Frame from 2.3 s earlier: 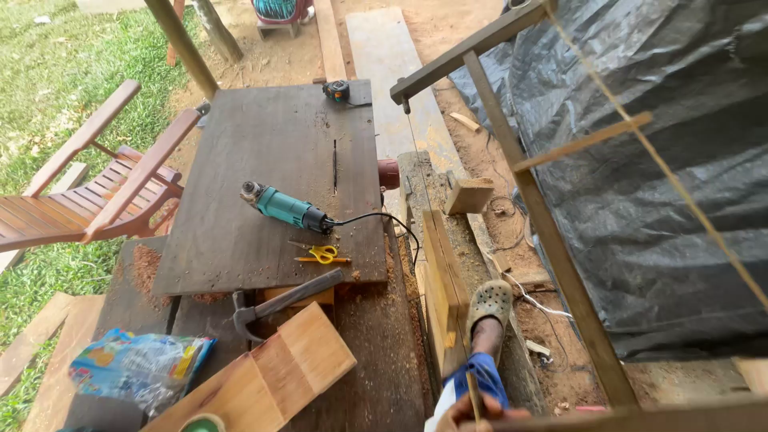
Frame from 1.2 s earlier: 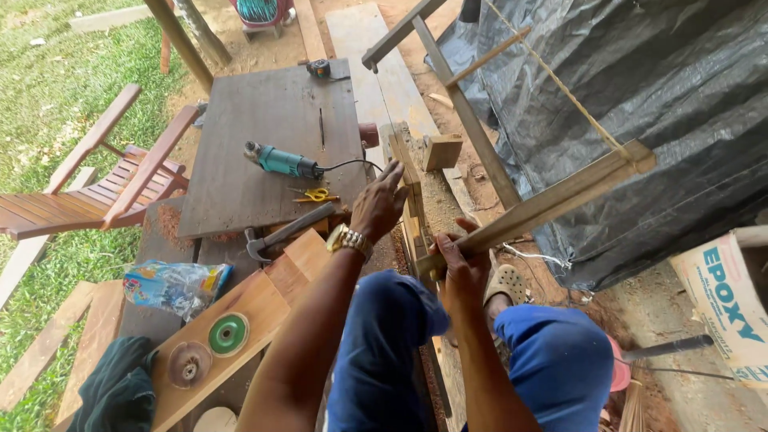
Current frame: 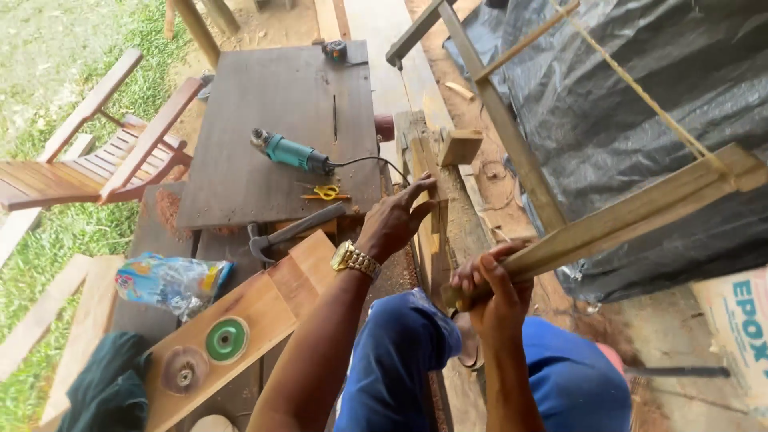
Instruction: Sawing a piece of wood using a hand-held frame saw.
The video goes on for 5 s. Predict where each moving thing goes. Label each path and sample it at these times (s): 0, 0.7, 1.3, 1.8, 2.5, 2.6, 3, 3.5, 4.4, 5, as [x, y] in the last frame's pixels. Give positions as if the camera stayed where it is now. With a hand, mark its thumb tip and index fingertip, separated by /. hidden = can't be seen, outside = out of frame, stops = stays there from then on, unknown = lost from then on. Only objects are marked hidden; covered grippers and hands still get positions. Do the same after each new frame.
wooden frame saw: [499, 118] [551, 219] [525, 163] [530, 165] [528, 164] [523, 149] [528, 156] [542, 194] [534, 180] [562, 236]
left hand: [433, 201]/[432, 177] [439, 205]/[436, 184] [440, 213]/[432, 192] [441, 209]/[435, 192] [423, 169]/[420, 172] [417, 158]/[412, 163] [422, 161]/[418, 165] stops
right hand: [486, 258]/[493, 253] [561, 409]/[548, 426] [527, 279]/[511, 303] [527, 284]/[513, 308] [533, 310]/[519, 333] [527, 286]/[515, 307] [536, 298]/[521, 319] [562, 384]/[546, 406] [538, 344]/[527, 367] [571, 429]/outside

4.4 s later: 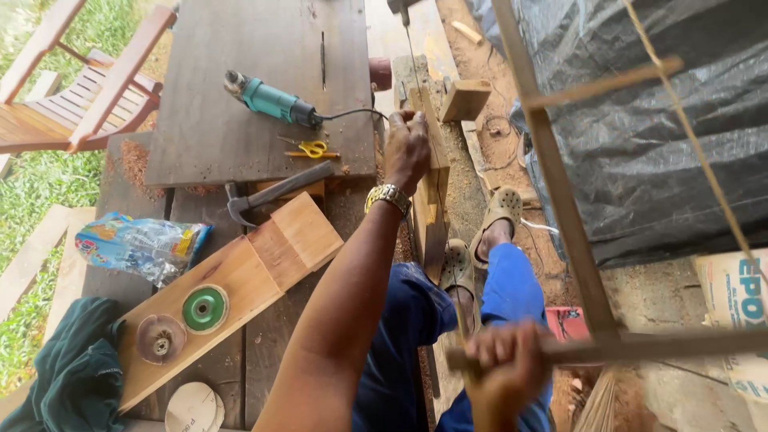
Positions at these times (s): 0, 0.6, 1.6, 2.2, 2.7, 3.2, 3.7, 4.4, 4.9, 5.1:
wooden frame saw: [547, 146] [571, 212] [541, 123] [570, 200] [553, 151] [539, 118] [580, 206] [578, 209] [547, 129] [573, 204]
right hand: [535, 332]/[520, 356] [561, 419]/outside [527, 289]/[512, 317] [547, 400]/[532, 425] [536, 322]/[523, 351] [515, 257]/[507, 284] outside outside [532, 293]/[520, 321] [562, 431]/outside

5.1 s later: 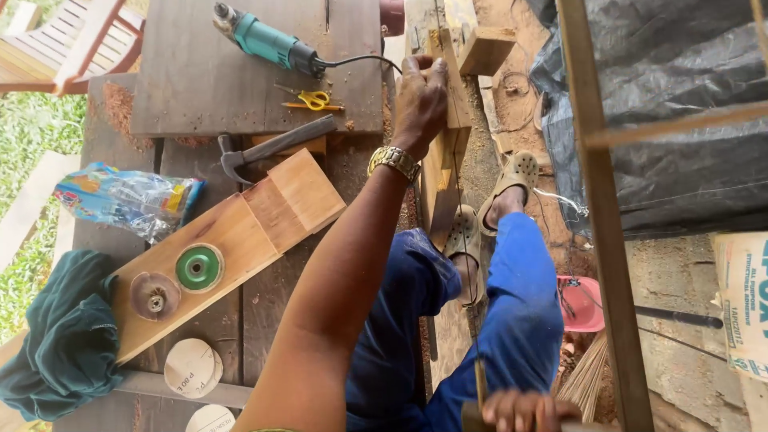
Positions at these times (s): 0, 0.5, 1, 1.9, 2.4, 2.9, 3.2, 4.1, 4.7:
wooden frame saw: [598, 168] [590, 71] [583, 92] [585, 53] [596, 149] [593, 145] [585, 122] [583, 66] [582, 103]
right hand: [557, 398]/[545, 415] [543, 246]/[531, 272] [532, 277]/[518, 301] [535, 212]/[520, 241] [539, 351]/[527, 372] [545, 353]/[534, 371] [528, 307]/[508, 328] [531, 216]/[517, 239] [528, 292]/[516, 313]

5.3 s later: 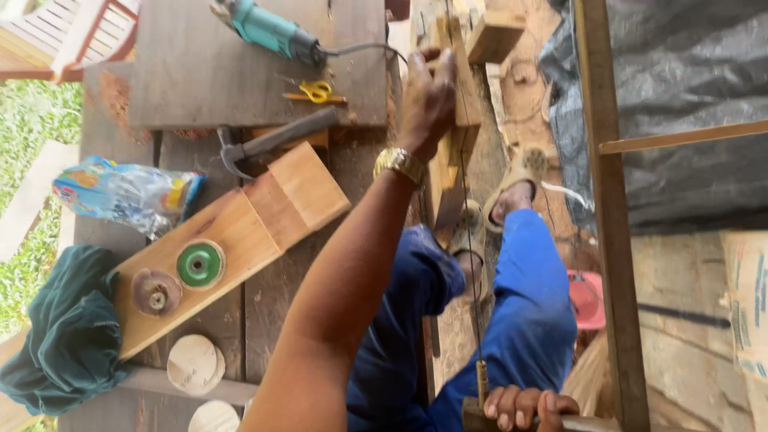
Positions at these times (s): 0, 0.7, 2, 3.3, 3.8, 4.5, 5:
wooden frame saw: [610, 174] [613, 180] [610, 124] [606, 76] [603, 97] [606, 135] [601, 152]
right hand: [551, 390]/[546, 402] [553, 400]/[546, 414] [554, 341]/[543, 366] [547, 244]/[542, 267] [539, 290]/[527, 311] [536, 339]/[522, 361] [554, 371]/[547, 385]

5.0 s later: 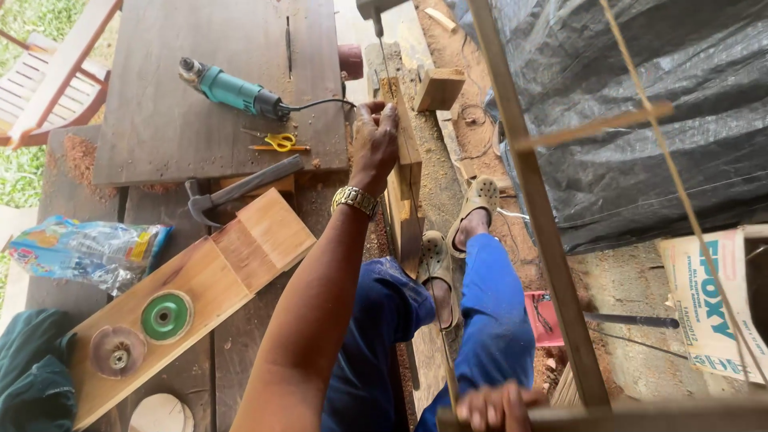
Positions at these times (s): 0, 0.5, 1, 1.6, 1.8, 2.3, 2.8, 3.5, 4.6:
wooden frame saw: [530, 174] [505, 89] [521, 147] [540, 172] [510, 103] [543, 200] [517, 111] [511, 101] hidden
right hand: [519, 374]/[514, 389] [483, 244]/[485, 264] [491, 316]/[484, 337] [507, 333]/[506, 353] [487, 265]/[484, 285] [528, 409]/[517, 423] [490, 275]/[494, 286] [490, 252]/[494, 273] unknown

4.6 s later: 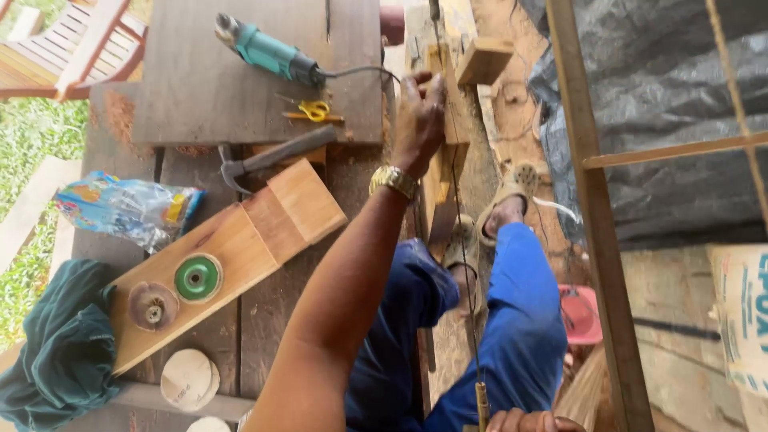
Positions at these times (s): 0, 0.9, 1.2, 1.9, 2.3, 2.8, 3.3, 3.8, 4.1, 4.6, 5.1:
wooden frame saw: hidden [571, 92] [583, 125] [581, 118] [580, 134] [592, 187] [586, 97] [574, 107] [581, 131] [575, 98] [588, 177]

